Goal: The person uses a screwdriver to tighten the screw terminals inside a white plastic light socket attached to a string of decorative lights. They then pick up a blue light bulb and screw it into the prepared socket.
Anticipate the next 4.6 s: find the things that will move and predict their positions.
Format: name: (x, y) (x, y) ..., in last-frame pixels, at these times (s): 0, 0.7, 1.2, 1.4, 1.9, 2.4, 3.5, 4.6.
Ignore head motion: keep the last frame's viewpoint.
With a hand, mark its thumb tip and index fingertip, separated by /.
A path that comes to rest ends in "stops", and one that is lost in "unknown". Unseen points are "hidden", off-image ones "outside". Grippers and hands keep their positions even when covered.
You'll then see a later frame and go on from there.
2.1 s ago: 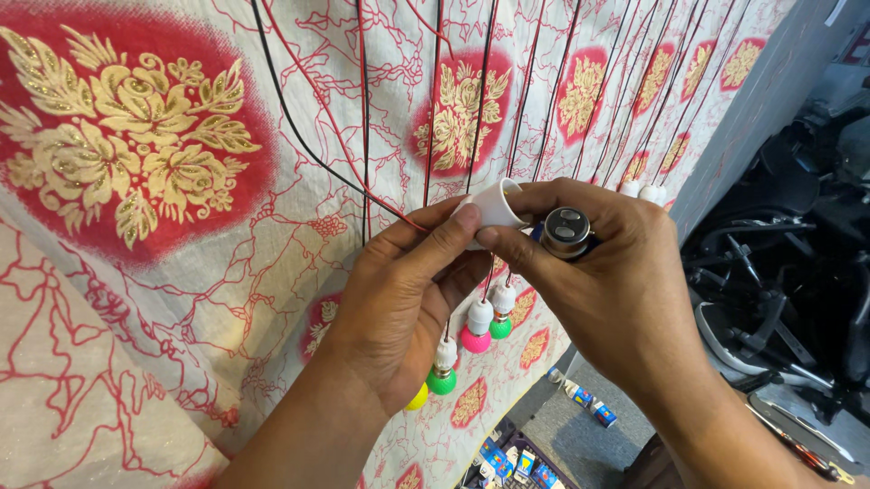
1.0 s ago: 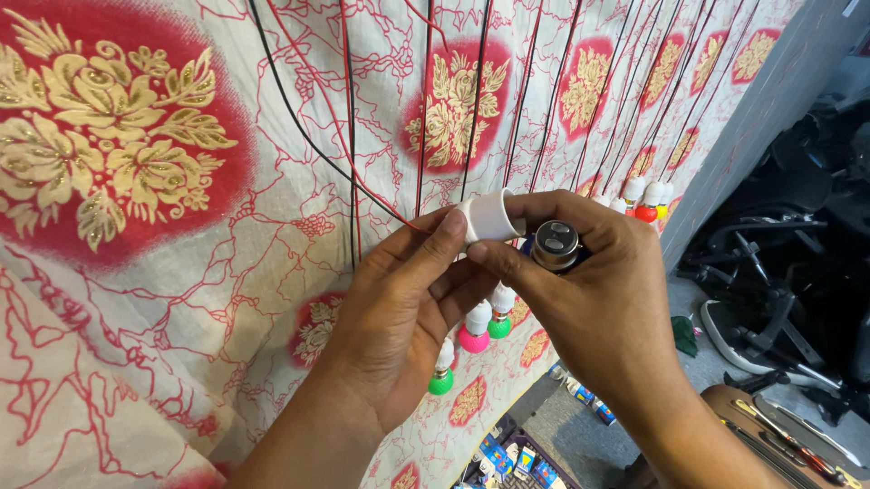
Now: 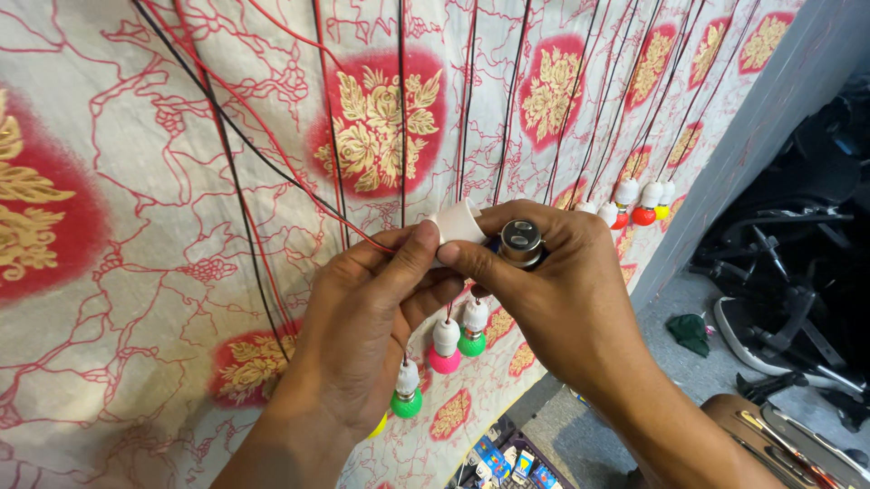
white plastic light socket: (454, 227) (447, 226) (441, 231) (438, 233) (418, 234) (415, 232) (398, 223) (365, 257)
blue light bulb: (521, 244) (523, 257) (519, 251) (517, 251) (495, 249) (486, 245) (484, 247) (436, 284)
left hand: (422, 231)/(447, 235) (405, 217)/(445, 234) (394, 226)/(427, 227) (386, 227)/(424, 227) (374, 240)/(401, 247) (372, 236)/(391, 246) (354, 234)/(377, 230) (320, 259)/(350, 262)
right hand: (450, 252)/(455, 243) (454, 269)/(453, 219) (447, 264)/(458, 227) (442, 264)/(452, 232) (419, 262)/(423, 243) (415, 258)/(417, 241) (405, 249)/(410, 225) (358, 279)/(363, 254)

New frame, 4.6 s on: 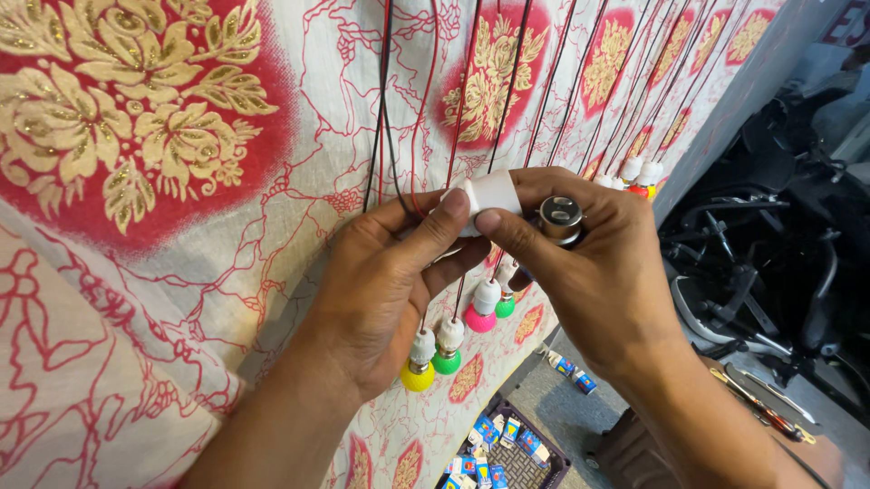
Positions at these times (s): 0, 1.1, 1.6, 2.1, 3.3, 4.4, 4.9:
white plastic light socket: (487, 200) (472, 198) (471, 200) (469, 199) (473, 204) (466, 206) (467, 210)
blue light bulb: (559, 223) (556, 228) (550, 227) (549, 227) (553, 234) (566, 225) (580, 255)
left hand: (450, 200)/(464, 206) (452, 213)/(462, 188) (447, 210)/(462, 189) (445, 211)/(456, 189) (444, 203)/(457, 204) (435, 198)/(448, 205) (435, 200)/(449, 205)
right hand: (484, 219)/(478, 199) (484, 210)/(493, 192) (474, 213)/(475, 205) (477, 215)/(473, 218) (479, 226)/(485, 209) (497, 235)/(503, 220) (531, 200)/(510, 207)

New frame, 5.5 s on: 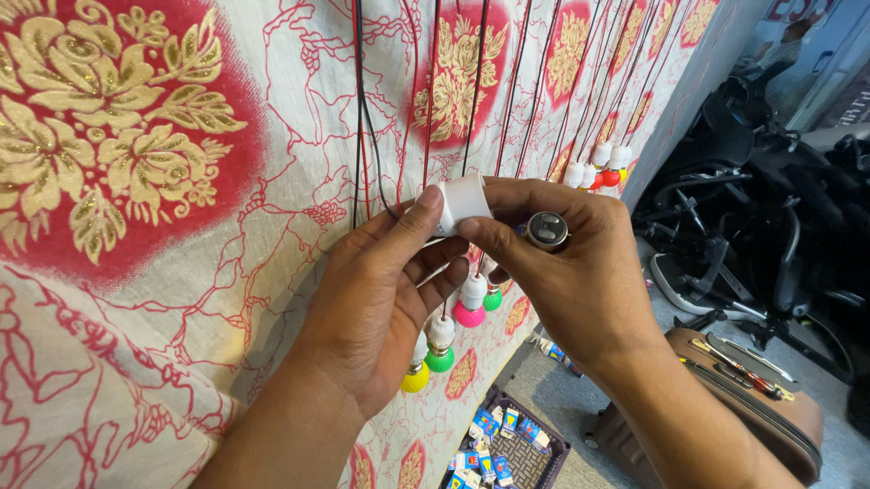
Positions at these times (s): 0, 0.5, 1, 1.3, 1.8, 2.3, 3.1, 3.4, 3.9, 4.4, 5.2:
blue light bulb: (545, 235) (542, 236) (543, 235) (543, 235) (546, 236) (540, 224) (532, 221) (533, 232) stops

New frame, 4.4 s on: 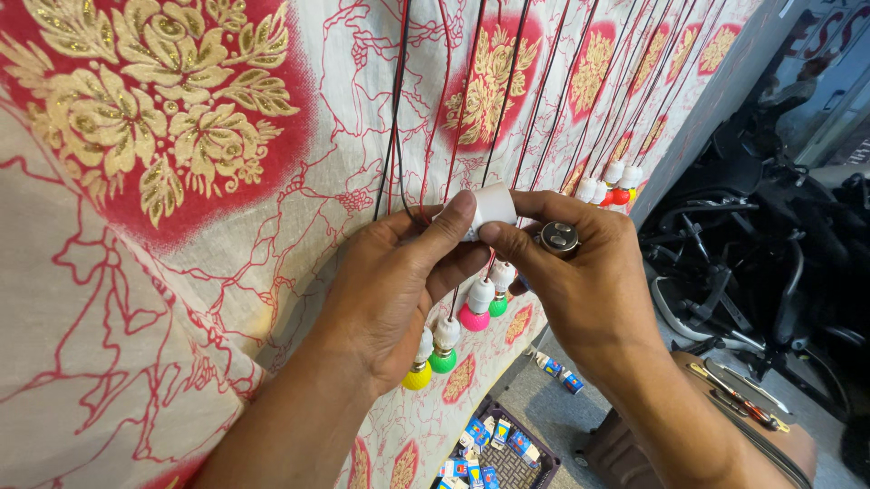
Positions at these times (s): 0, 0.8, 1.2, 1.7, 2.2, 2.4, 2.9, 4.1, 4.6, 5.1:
white plastic light socket: (485, 209) (480, 206) (479, 207) (481, 210) (479, 210) (475, 212) (489, 197) (520, 180) (525, 186) (526, 192)
blue light bulb: (557, 242) (554, 243) (552, 244) (554, 243) (556, 246) (555, 245) (574, 232) (602, 215) (601, 216) (597, 222)
left hand: (456, 204)/(470, 219) (450, 201)/(465, 206) (449, 199)/(463, 209) (452, 204)/(468, 214) (450, 202)/(468, 206) (453, 203)/(463, 202) (466, 201)/(472, 185) (492, 166)/(502, 173) (504, 169)/(510, 185) (508, 179)/(512, 192)
right hand: (484, 233)/(488, 213) (481, 230)/(486, 206) (477, 228)/(477, 208) (481, 234)/(477, 215) (483, 234)/(488, 211) (485, 234)/(487, 213) (503, 217)/(496, 211) (535, 200)/(527, 183) (541, 204)/(527, 184) (540, 208)/(529, 188)

